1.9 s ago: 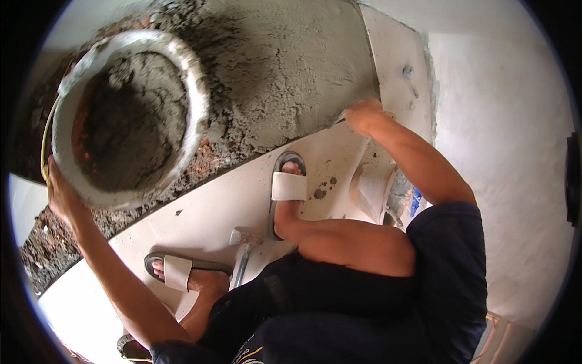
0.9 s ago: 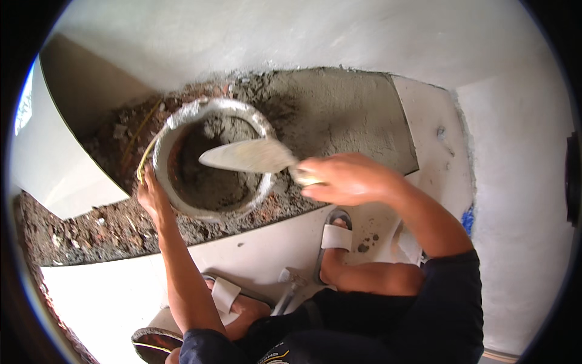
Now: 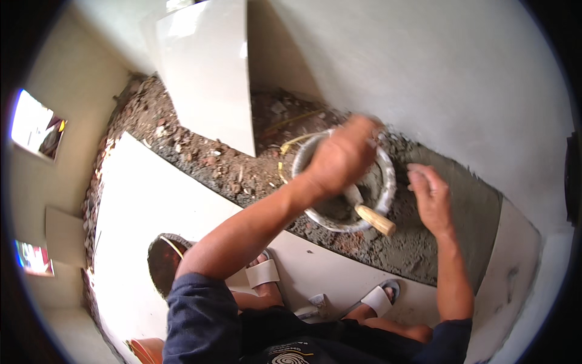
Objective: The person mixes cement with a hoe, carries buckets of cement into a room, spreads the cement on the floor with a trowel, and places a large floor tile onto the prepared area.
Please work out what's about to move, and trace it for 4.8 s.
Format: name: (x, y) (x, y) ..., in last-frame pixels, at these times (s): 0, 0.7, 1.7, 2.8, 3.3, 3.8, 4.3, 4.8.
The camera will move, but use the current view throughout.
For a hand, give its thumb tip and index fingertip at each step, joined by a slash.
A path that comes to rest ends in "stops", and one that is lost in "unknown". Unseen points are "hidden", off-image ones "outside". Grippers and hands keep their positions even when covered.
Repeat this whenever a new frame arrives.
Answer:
large cream floor tile: (209, 75) (209, 75) (217, 91) (168, 109) (149, 70) outside (495, 113) (498, 218)
left hand: (374, 146)/(374, 135) (197, 229)/(200, 228) (192, 226)/(196, 229) (103, 66)/(89, 88) unknown
right hand: (413, 173)/(411, 167) (283, 18)/(297, 10) (208, 1)/outside (163, 71)/(181, 50) (240, 205)/(254, 197) (434, 93)/(409, 83) unknown

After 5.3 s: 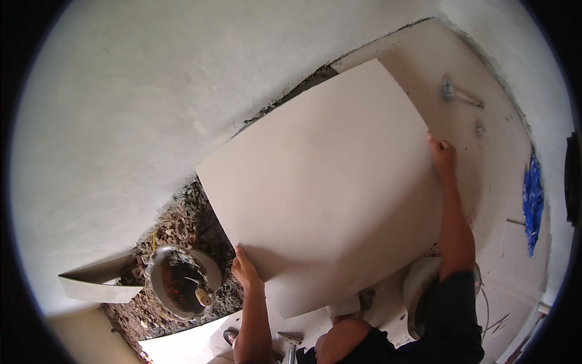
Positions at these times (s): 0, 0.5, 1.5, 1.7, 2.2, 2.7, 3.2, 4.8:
large cream floor tile: (323, 187) (314, 177) (310, 180) (310, 180) (318, 190) (315, 193) (323, 184) (310, 180)
left hand: (234, 246)/(249, 251) (235, 237)/(247, 240) (243, 230)/(248, 244) (242, 230)/(247, 245) (235, 223)/(241, 233) (234, 223)/(241, 235) (267, 268)/(270, 280) (282, 272)/(280, 283)
right hand: (428, 136)/(438, 153) (386, 117)/(400, 126) (381, 116)/(397, 125) (383, 115)/(397, 120) (381, 110)/(394, 115) (380, 117)/(391, 114) (424, 158)/(430, 156) (419, 162)/(435, 155)

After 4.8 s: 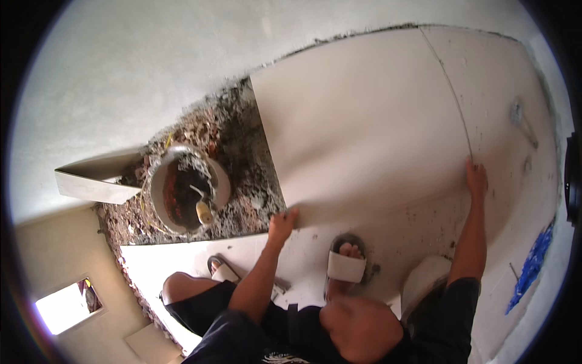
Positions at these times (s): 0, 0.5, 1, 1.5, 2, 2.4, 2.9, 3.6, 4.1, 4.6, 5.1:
white mortar bucket with yellow handle: (185, 189) (185, 189) (185, 189) (185, 189) (185, 189) (185, 189) (185, 189) (185, 189) (185, 189) (185, 189) (205, 175)
large cream floor tile: (362, 123) (364, 124) (363, 122) (361, 124) (373, 142) (388, 145) (370, 157) (376, 163) (359, 177) (362, 160) (362, 160)
cement-stained bucket with wire handle: (427, 291) (427, 291) (427, 291) (427, 291) (427, 291) (427, 291) (435, 300) (438, 297) stops
left hand: (297, 208)/(289, 220) (297, 205)/(290, 216) (295, 207)/(289, 220) (294, 211)/(288, 224) (309, 236)/(305, 247) (305, 235)/(307, 250) (313, 228)/(315, 238) (319, 223)/(321, 239) (323, 224)/(315, 239) (273, 264)/(263, 252) (149, 206)/(158, 200)
right hand: (468, 158)/(483, 161) (469, 156)/(481, 162) (469, 157)/(480, 164) (469, 157)/(478, 168) (481, 167)/(486, 180) (479, 174)/(486, 184) (465, 314)/(466, 306) (356, 335)/(357, 335) (343, 317)/(344, 319) (358, 300)/(365, 298) (271, 300)/(294, 298)

